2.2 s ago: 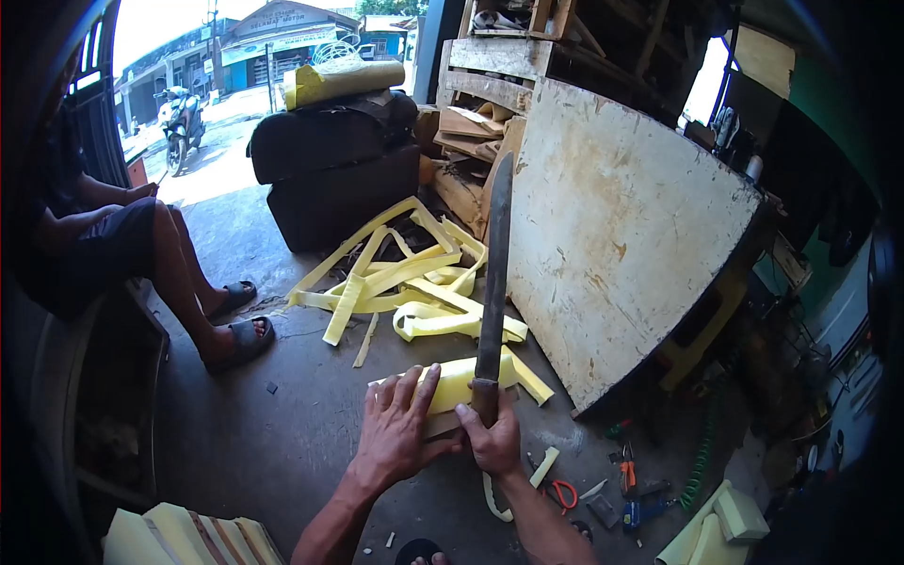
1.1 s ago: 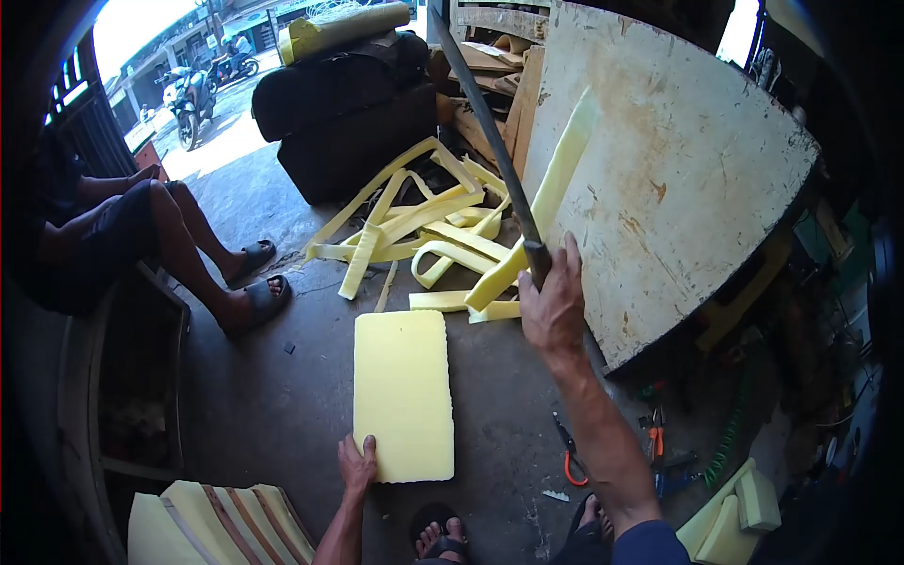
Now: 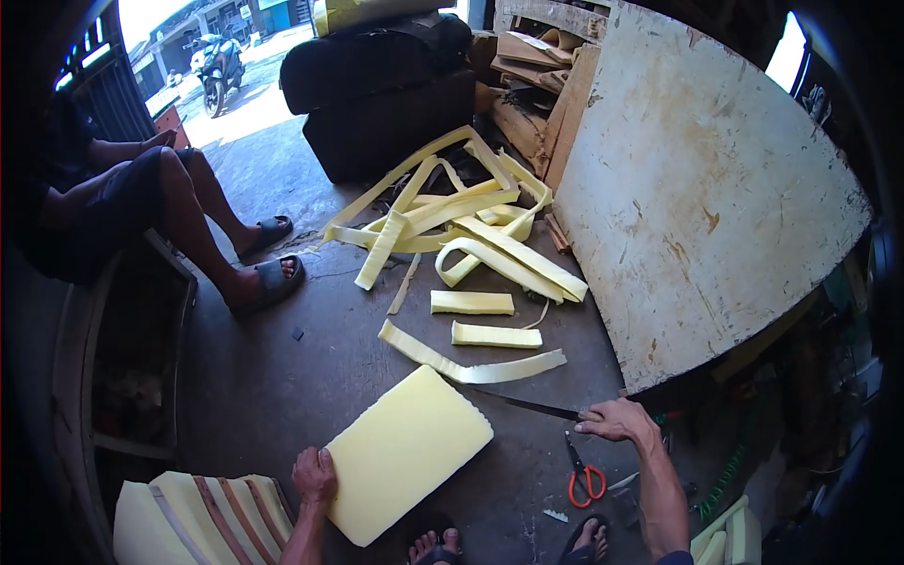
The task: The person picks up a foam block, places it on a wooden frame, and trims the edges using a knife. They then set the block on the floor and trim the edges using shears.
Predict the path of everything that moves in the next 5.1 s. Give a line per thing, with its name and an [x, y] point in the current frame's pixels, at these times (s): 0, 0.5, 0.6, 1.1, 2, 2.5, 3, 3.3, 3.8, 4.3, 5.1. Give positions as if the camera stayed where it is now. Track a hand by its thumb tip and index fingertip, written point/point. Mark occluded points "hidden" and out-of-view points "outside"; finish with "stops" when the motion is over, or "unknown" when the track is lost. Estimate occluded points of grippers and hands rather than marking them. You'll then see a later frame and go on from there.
yellow foam block: [405, 452] [362, 459] [366, 458] [417, 406] [429, 388] [429, 387] [426, 396] [417, 444] [427, 442] [429, 442] [426, 416]
long knife with wooden handle: [544, 408] [544, 232] [526, 275] [557, 311] [603, 374] stops
orange-handled shears: [582, 475] [582, 475] [582, 475] [582, 475] [530, 477] [503, 476] [449, 483] [487, 477] [491, 493] [504, 488] [534, 464]
long curved foam strip: [473, 373] [483, 203] [459, 222] [458, 250] stops
short foam strip: [472, 302] [415, 164] [396, 166] [389, 257] stops
short foam strip: [496, 336] [444, 154] [415, 194] [399, 245] stops
left hand: [324, 452]/[320, 460] [305, 495]/[308, 504] [308, 489]/[311, 499] [369, 448]/[370, 459] [392, 435]/[386, 443] [393, 435]/[387, 440] [365, 411]/[360, 413] [377, 386]/[372, 372] [478, 466]/[482, 439] [481, 465]/[489, 441] [466, 466]/[485, 446]
right hand: [578, 424]/[592, 417] [558, 263]/[576, 269] [548, 308]/[563, 316] [576, 357]/[587, 360] [519, 486]/[539, 479] [485, 485]/[506, 484] [434, 492]/[452, 479] [469, 494]/[489, 481] [478, 495]/[496, 495] [492, 491]/[507, 490] [522, 477]/[537, 465]

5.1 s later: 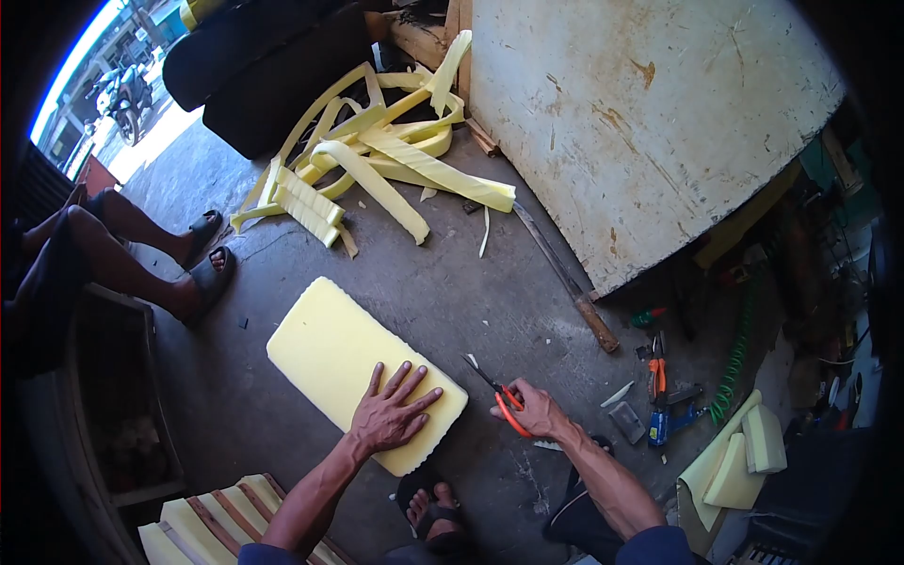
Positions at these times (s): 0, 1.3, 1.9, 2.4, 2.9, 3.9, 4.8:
orange-handled shears: [503, 398] [504, 409] [475, 395] [471, 376] [467, 366] [472, 375] [472, 388]
left hand: [426, 416]/[441, 390] [436, 347]/[416, 313] unknown
right hand: [491, 416]/[509, 398] [487, 419]/[513, 412] [457, 411]/[481, 401] [454, 385]/[477, 371] [448, 373]/[472, 359] [457, 384]/[475, 378] [459, 394]/[479, 389]

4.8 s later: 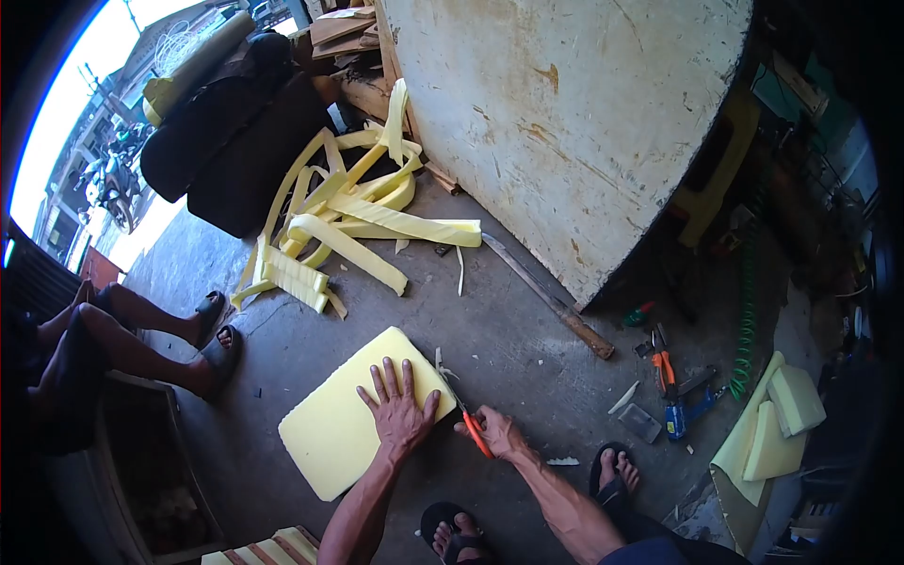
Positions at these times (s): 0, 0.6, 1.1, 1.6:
yellow foam block: hidden [356, 412] [356, 416] [375, 414]
orange-handled shears: [468, 421] [522, 397] stops
right hand: [456, 428]/[478, 420] [417, 380]/[438, 373] [415, 366]/[426, 354] [399, 404]/[433, 375]

